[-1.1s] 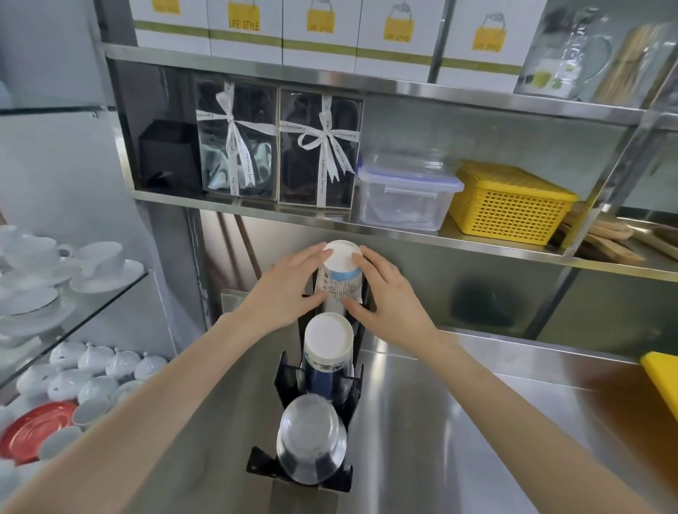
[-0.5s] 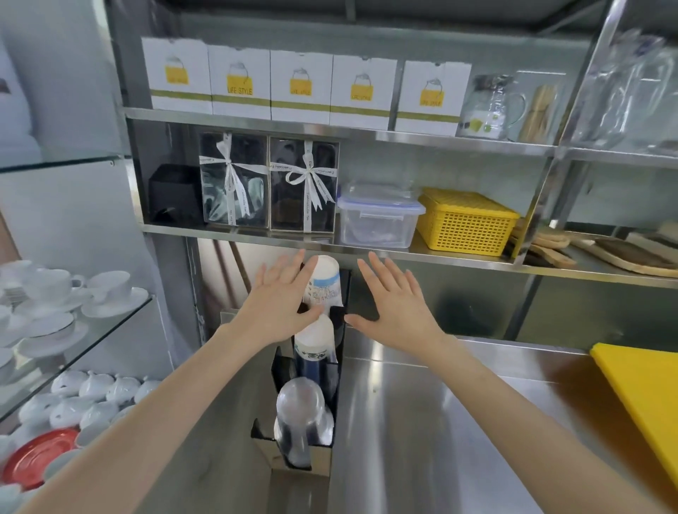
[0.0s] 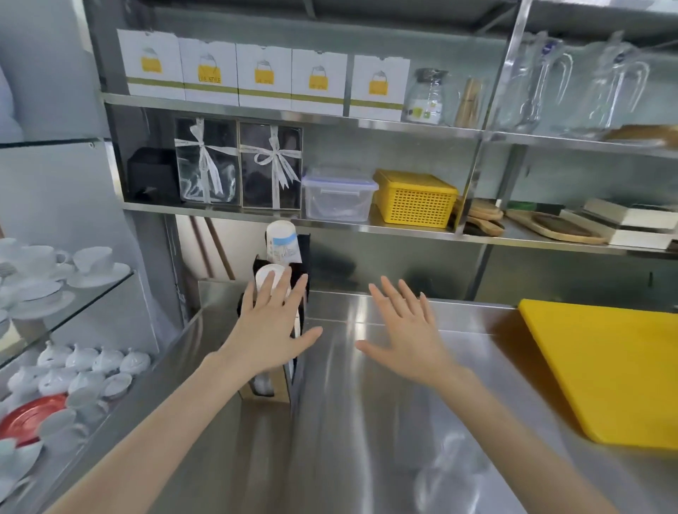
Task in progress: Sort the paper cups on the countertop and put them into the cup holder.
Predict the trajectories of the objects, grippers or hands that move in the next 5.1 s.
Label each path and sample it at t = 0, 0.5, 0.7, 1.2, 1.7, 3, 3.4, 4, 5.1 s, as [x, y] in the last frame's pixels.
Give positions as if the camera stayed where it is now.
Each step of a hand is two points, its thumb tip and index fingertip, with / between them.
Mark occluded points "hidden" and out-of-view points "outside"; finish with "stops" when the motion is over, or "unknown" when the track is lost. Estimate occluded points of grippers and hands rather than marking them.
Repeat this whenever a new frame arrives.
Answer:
clear plastic cup stack: [447, 482] [447, 482] [447, 482] [447, 482] [448, 479] [361, 414] [290, 353] [263, 309] [259, 336]
left hand: [322, 323]/[303, 269] [406, 408]/[386, 337] [432, 448]/[408, 369] [454, 508]/[421, 425] outside/[414, 455] [357, 459]/[333, 405] [282, 398]/[261, 350] [256, 345]/[243, 310] [250, 343]/[249, 310]
right hand: [357, 337]/[374, 280] [444, 436]/[455, 364] [467, 472]/[473, 397] [477, 506]/[487, 426] outside/[464, 446] [352, 459]/[368, 400] [277, 396]/[294, 341] [246, 341]/[271, 295] [261, 349]/[269, 311]

